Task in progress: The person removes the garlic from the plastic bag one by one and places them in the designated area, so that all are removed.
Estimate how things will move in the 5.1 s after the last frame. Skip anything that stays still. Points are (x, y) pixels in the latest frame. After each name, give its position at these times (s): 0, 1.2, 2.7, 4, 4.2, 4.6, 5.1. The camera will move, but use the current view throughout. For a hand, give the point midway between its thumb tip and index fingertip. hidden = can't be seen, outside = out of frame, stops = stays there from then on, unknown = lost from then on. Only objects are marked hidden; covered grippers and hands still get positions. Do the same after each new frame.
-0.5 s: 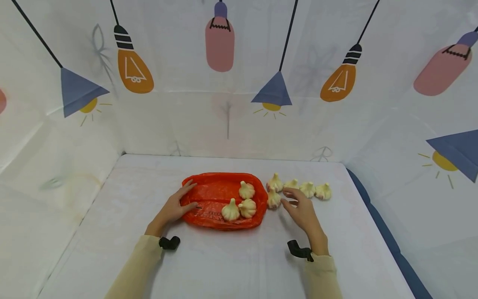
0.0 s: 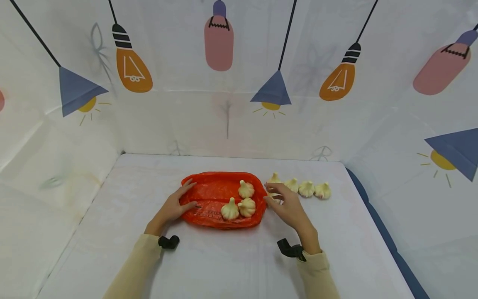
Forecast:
white garlic bulb: (229, 211) (229, 211) (226, 206) (225, 203) (226, 201) (227, 199) (230, 197)
right hand: (265, 194) (225, 195) (221, 208) (223, 203) (224, 202) (225, 200) (229, 199)

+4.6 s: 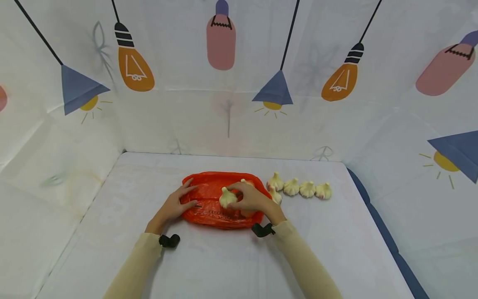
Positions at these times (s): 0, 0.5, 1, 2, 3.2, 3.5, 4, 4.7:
white garlic bulb: (228, 199) (231, 196) (238, 190) (267, 185) (290, 192) (292, 197) (290, 201) (290, 202)
right hand: (226, 200) (230, 199) (238, 192) (270, 185) (296, 195) (297, 198) (295, 201) (295, 203)

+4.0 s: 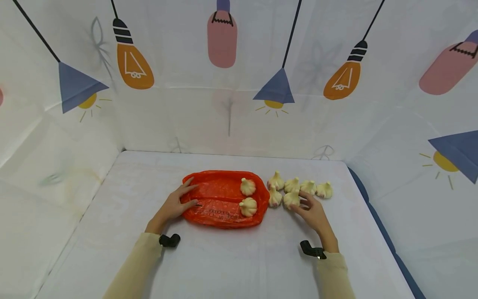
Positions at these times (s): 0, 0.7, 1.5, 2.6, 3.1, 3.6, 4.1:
right hand: (296, 201) (296, 203) (297, 202) (304, 199) (300, 192) (286, 190) (271, 186)

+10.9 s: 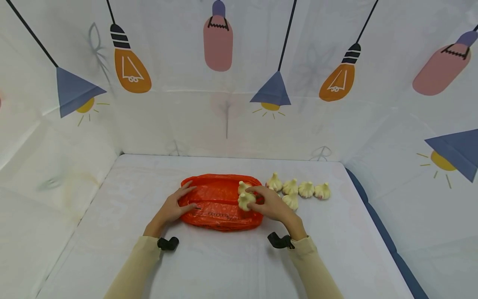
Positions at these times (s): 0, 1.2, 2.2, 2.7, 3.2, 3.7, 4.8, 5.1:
white garlic bulb: (246, 201) (251, 195) (271, 188) (278, 184) (288, 187) (296, 191) (306, 197) (307, 198)
right hand: (247, 201) (252, 196) (274, 188) (283, 186) (294, 188) (302, 191) (313, 198) (314, 199)

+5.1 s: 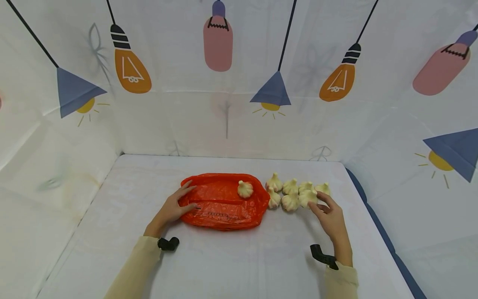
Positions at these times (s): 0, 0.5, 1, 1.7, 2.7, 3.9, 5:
right hand: (315, 199) (314, 200) (314, 202) (312, 204) (313, 202) (300, 193) (266, 187)

